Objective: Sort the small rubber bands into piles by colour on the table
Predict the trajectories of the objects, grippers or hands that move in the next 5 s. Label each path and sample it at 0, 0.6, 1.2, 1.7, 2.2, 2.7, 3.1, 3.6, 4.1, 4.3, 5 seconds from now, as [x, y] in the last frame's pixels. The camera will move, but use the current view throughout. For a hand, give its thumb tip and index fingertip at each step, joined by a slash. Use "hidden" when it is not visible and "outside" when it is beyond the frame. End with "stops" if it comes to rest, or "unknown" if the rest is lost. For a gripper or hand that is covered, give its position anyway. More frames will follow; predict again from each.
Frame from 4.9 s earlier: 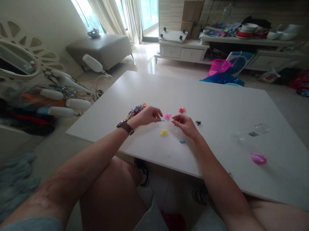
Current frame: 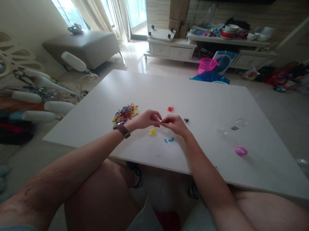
blue rubber band: [166, 141] [166, 141] [166, 141] [166, 141] [172, 138] hidden hidden hidden hidden hidden hidden
black rubber band: [161, 122] [186, 116] hidden hidden hidden hidden hidden hidden hidden hidden hidden
left hand: [161, 126]/[161, 122] [154, 122]/[155, 120] [151, 122]/[151, 120] [150, 121]/[150, 119] [148, 121]/[148, 119] [137, 117]/[136, 117] [133, 122]/[136, 120] [132, 122]/[135, 120] [135, 119]/[137, 116] [137, 120]/[138, 117] [139, 121]/[139, 117]
right hand: [161, 124]/[162, 123] [187, 116]/[187, 117] [166, 127]/[168, 128] [168, 140]/[166, 141] [173, 137]/[172, 137] [170, 134]/[169, 136] [167, 124]/[168, 127] [166, 123]/[168, 126] stops

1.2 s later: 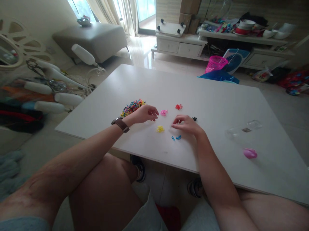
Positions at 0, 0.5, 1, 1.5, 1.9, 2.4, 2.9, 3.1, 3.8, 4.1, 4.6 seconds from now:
left hand: [158, 119]/[158, 117] [157, 118]/[157, 116] [155, 117]/[155, 116] [144, 113]/[143, 112] [140, 118]/[143, 116] [139, 118]/[142, 115] [142, 115]/[144, 112] [144, 116]/[145, 113] [146, 117]/[146, 113] stops
right hand: [173, 125]/[174, 126] [174, 138]/[172, 139] [180, 135]/[178, 135] [176, 132]/[175, 134] [174, 121]/[175, 124] [173, 121]/[175, 124] stops

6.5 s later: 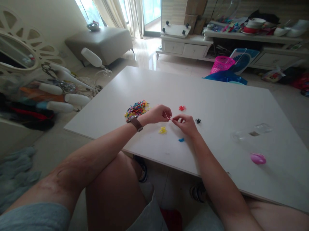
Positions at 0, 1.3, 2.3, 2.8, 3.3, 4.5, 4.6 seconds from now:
pink rubber band: [169, 118] [166, 112] hidden hidden hidden hidden hidden
red rubber band: hidden hidden [172, 119] [186, 110] [185, 108] hidden hidden
left hand: [169, 121]/[171, 119] [165, 113]/[166, 109] [171, 121]/[174, 116] [155, 111]/[156, 108] [146, 112]/[147, 111] stops
right hand: [172, 120]/[172, 121] [174, 119]/[174, 118] [173, 120]/[174, 121] [186, 111]/[187, 111] [184, 115]/[184, 109] stops

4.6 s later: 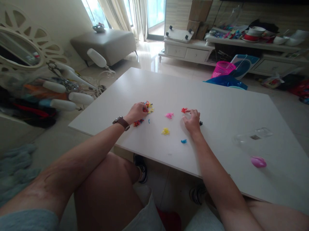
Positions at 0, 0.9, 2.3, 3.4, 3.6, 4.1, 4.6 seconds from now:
blue rubber band: [149, 121] [149, 121] [149, 121] [176, 125] [181, 136] hidden hidden
left hand: [147, 113]/[148, 113] [147, 112]/[148, 112] [147, 121]/[149, 122] [169, 122]/[169, 121] [162, 117]/[163, 116] [145, 116]/[145, 116] [143, 120]/[143, 120]
right hand: [185, 117]/[185, 113] [184, 117]/[184, 115] [185, 117]/[184, 115] [177, 128]/[177, 127] [183, 136]/[184, 137] [181, 132]/[182, 132] [180, 128]/[182, 128]

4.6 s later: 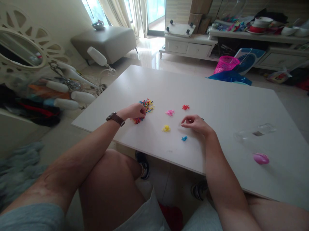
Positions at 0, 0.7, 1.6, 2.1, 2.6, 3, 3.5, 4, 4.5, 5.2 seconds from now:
red rubber band: hidden [153, 113] [170, 118] [175, 119] [188, 110] [188, 106] hidden hidden hidden hidden
blue rubber band: hidden hidden hidden [173, 120] [171, 120] [182, 128] [188, 135] hidden hidden hidden
small pile of blue rubber bands: [184, 139] [184, 139] [184, 139] [184, 139] [184, 139] [184, 139] [184, 139] [184, 137] [187, 138] [192, 140]
left hand: [144, 117]/[144, 118] [152, 113]/[152, 114] [170, 121]/[171, 117] [174, 121]/[174, 117] [172, 121]/[171, 119] [181, 129]/[180, 128] [189, 136]/[187, 136] [161, 105]/[158, 109] [150, 102]/[148, 103] [143, 113]/[141, 112]
right hand: [181, 125]/[182, 125] [180, 123]/[181, 123] [174, 122]/[174, 120] [174, 120]/[175, 120] [188, 110]/[187, 111] [189, 106]/[187, 107] [190, 107]/[189, 107] [181, 140]/[178, 135] [193, 137]/[189, 140] [195, 141]/[191, 140]

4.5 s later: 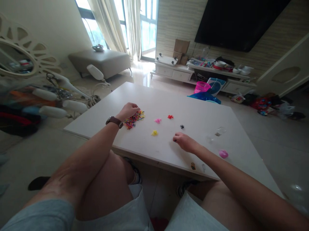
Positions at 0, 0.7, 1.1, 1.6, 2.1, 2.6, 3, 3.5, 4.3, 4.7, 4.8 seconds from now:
black rubber band: hidden hidden hidden [161, 126] [175, 132] [183, 124] [181, 127] hidden hidden hidden hidden
left hand: [141, 111]/[139, 113] [134, 121]/[133, 120] [139, 118]/[134, 117] [163, 129]/[161, 126] [176, 137]/[175, 133] [171, 135]/[172, 130] [166, 132]/[167, 130] [140, 118]/[138, 117] [138, 122]/[139, 121] stops
right hand: [176, 141]/[173, 144] [178, 144]/[174, 143] [183, 143]/[180, 143] [179, 140]/[175, 137] [175, 135]/[174, 136] [185, 128]/[183, 125] [184, 132]/[182, 126] [187, 130]/[185, 128] [187, 131]/[185, 131] stops

